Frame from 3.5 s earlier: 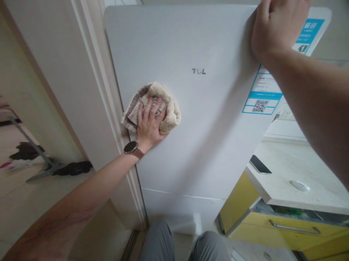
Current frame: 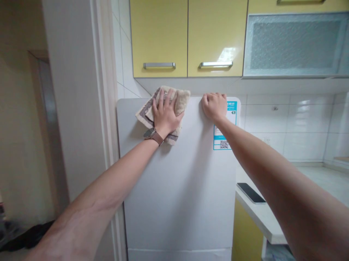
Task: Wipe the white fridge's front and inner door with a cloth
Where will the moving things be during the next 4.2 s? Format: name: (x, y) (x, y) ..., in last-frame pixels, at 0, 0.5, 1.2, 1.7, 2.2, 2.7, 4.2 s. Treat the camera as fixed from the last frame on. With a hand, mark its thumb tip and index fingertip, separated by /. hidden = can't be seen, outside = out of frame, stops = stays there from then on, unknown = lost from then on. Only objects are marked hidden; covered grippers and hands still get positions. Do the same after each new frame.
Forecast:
beige patterned cloth: (164, 113) (175, 130) (189, 148) (199, 166) (208, 190) (212, 221) (143, 113)
left hand: (181, 109)/(174, 90) (189, 139)/(190, 117) (201, 161)/(204, 140) (211, 180)/(217, 160) (218, 205)/(228, 187) (220, 233)/(233, 223) (167, 125)/(159, 109)

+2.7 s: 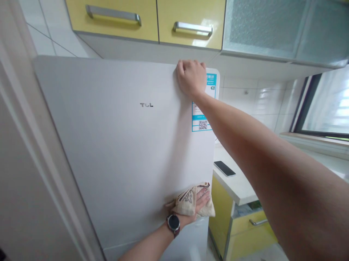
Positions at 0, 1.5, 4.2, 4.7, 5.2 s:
beige patterned cloth: (192, 201) (73, 72) (155, 227) (127, 184) (76, 105)
left hand: (199, 209)/(210, 198) (126, 98)/(110, 73) (159, 239)/(164, 224) unknown

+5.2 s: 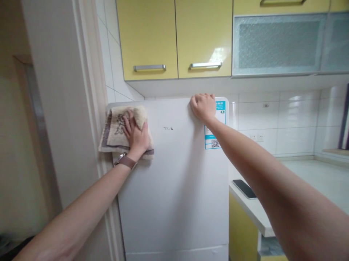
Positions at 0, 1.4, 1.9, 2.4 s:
beige patterned cloth: (125, 131) hidden (112, 120) (131, 129)

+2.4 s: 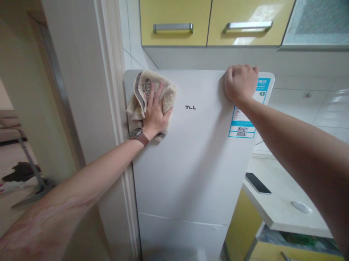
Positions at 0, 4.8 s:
beige patterned cloth: (151, 103) outside
left hand: (174, 108)/(169, 86) outside

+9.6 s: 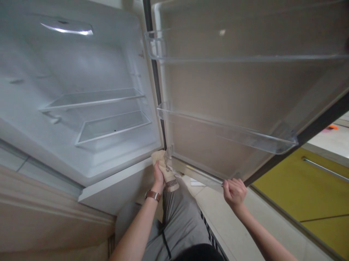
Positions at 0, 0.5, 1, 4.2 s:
beige patterned cloth: (165, 168) hidden hidden (197, 171)
white upper fridge door: (234, 91) (237, 90) (228, 91) (227, 88)
right hand: (224, 180)/(225, 191) (224, 180)/(227, 192) (223, 183)/(227, 196) (229, 193)/(224, 193)

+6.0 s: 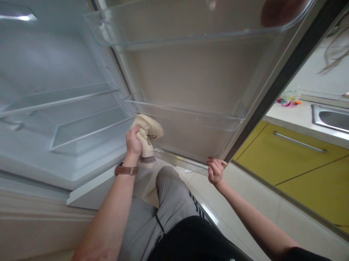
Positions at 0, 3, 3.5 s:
beige patterned cloth: (147, 135) hidden (179, 157)

